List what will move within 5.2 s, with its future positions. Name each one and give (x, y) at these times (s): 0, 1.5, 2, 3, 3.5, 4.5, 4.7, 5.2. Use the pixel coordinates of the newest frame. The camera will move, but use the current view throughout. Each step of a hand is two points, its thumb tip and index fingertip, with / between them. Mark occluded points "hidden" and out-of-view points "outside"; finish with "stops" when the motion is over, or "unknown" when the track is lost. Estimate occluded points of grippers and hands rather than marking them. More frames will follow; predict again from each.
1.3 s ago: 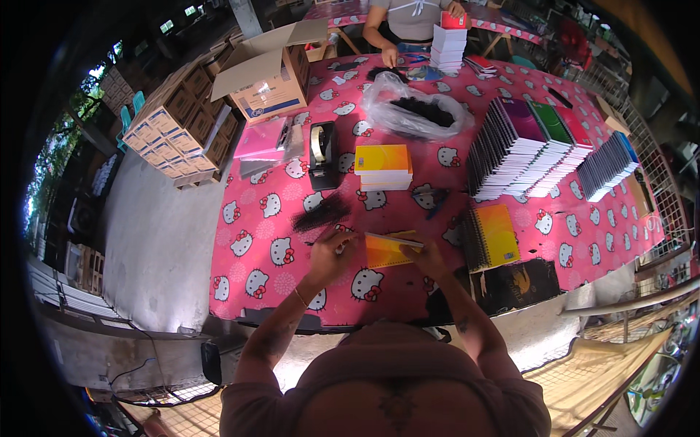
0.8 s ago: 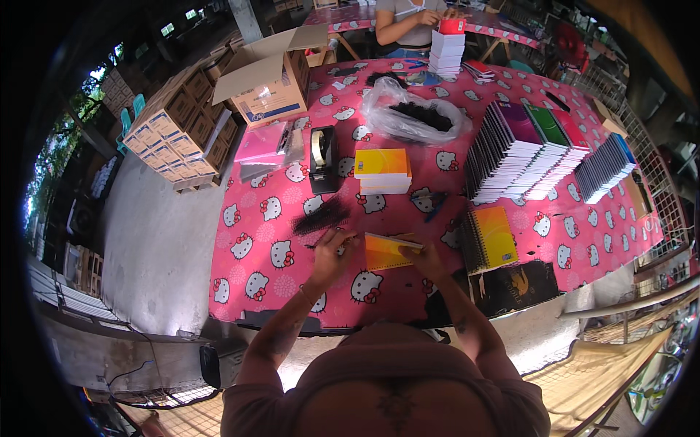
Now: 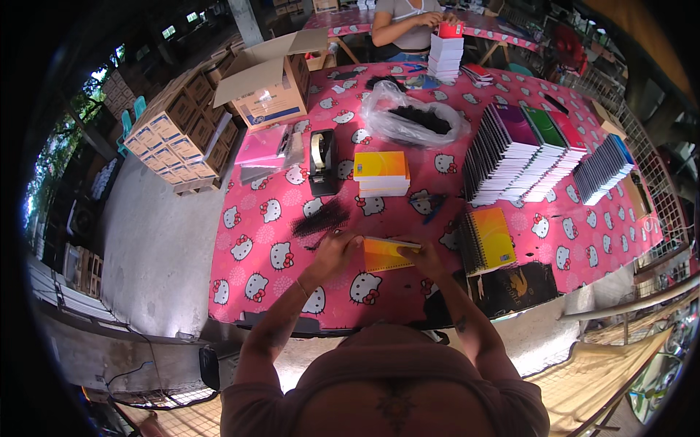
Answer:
yellow-orange notebook: (390, 253) (410, 245) (414, 252) (454, 272) (478, 286) (492, 235) stops
black spiral coil: (332, 244) hidden hidden (450, 263) (478, 276) (475, 237) stops
left hand: (359, 245)/(360, 237) (419, 249)/(405, 202) (430, 272)/(428, 220) (448, 271)/(453, 257) (465, 295)/(469, 283) (438, 230)/(441, 221) (380, 278)/(392, 265) (385, 262)/(387, 250)
right hand: (398, 250)/(393, 240) (416, 247)/(413, 231) (423, 248)/(433, 213) (449, 276)/(465, 238) (483, 290)/(491, 287) (495, 236)/(503, 219) (500, 233)/(513, 214) (409, 265)/(409, 249)

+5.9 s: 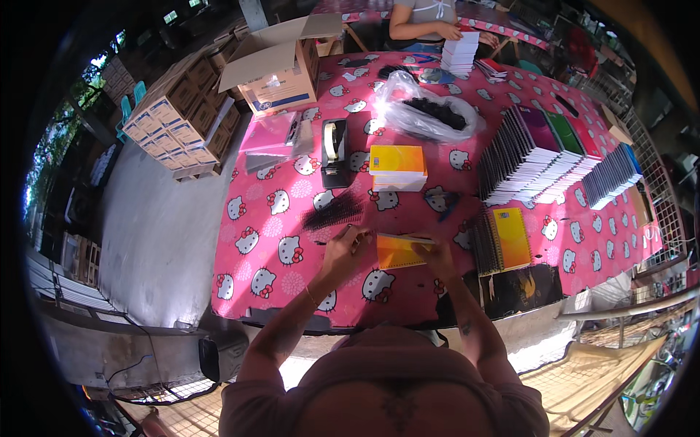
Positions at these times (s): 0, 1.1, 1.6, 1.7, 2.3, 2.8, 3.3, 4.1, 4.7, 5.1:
yellow-orange notebook: (405, 250) (410, 253) (414, 250) (414, 246) (413, 248) (421, 246) (411, 241) (417, 250) (427, 253) (455, 269)
black spiral coil: (347, 237) (364, 238) (380, 217) (382, 215) hidden hidden (407, 222) (416, 228) (421, 239) (458, 260)
left hand: (367, 240)/(367, 229) (378, 246)/(383, 234) (396, 256)/(385, 218) (399, 262)/(386, 221) (414, 252)/(401, 208) (425, 251)/(419, 200) (432, 269)/(427, 218) (431, 247)/(432, 220) (442, 258)/(448, 244) (467, 274)/(477, 263)
right hand: (412, 245)/(411, 236) (416, 251)/(415, 241) (420, 249)/(423, 237) (421, 247)/(425, 235) (416, 242)/(423, 222) (421, 241)/(434, 207) (419, 241)/(438, 203) (419, 242)/(451, 191) (457, 259)/(455, 244) (480, 272)/(483, 264)

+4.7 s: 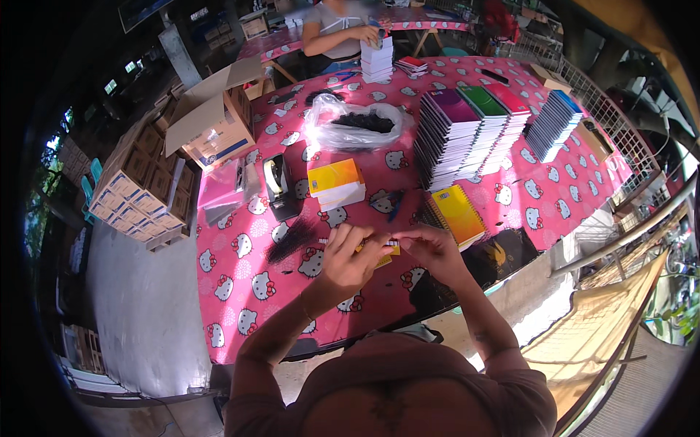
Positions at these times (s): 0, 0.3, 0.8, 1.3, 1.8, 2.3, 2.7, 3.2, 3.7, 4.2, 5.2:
yellow-orange notebook: (370, 251) (400, 258) (460, 207) (455, 214) stops
yellow-orange notebook: hidden (367, 247) (367, 247) (367, 247) (360, 254) (353, 253) stops
black spiral coil: (361, 240) (401, 249) (443, 209) (441, 221) stops
black spiral coil: hidden hidden hidden hidden hidden hidden hidden (287, 249) (306, 263) stops
left hand: (386, 252)/(385, 238) (417, 260)/(421, 246) (447, 235)/(458, 226) (388, 266)/(388, 252) (362, 270)/(365, 258) (360, 264)/(362, 251) (301, 246)/(294, 238) (299, 246)/(292, 238) (319, 267)/(317, 258) (319, 258)/(321, 262) (327, 258)/(326, 251)
right hand: (403, 249)/(397, 237) (430, 254)/(430, 246) (464, 247)/(471, 214) (479, 242)/(488, 214) (373, 267)/(371, 232) (380, 257)/(380, 231) (367, 260)/(366, 252) (368, 263)/(364, 255) (367, 260)/(364, 252) stops

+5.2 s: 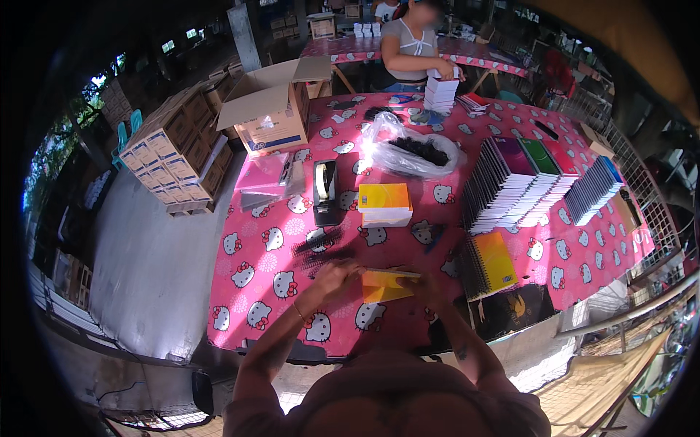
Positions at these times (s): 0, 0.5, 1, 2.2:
black spiral coil: (340, 269) hidden hidden (399, 268)
left hand: (361, 274)/(361, 267) (384, 274)/(365, 239) (399, 273)/(372, 229) (422, 317)/(418, 281)
right hand: (397, 281)/(395, 272) (395, 282)/(394, 274) (395, 284)/(393, 275) (410, 284)/(415, 261)

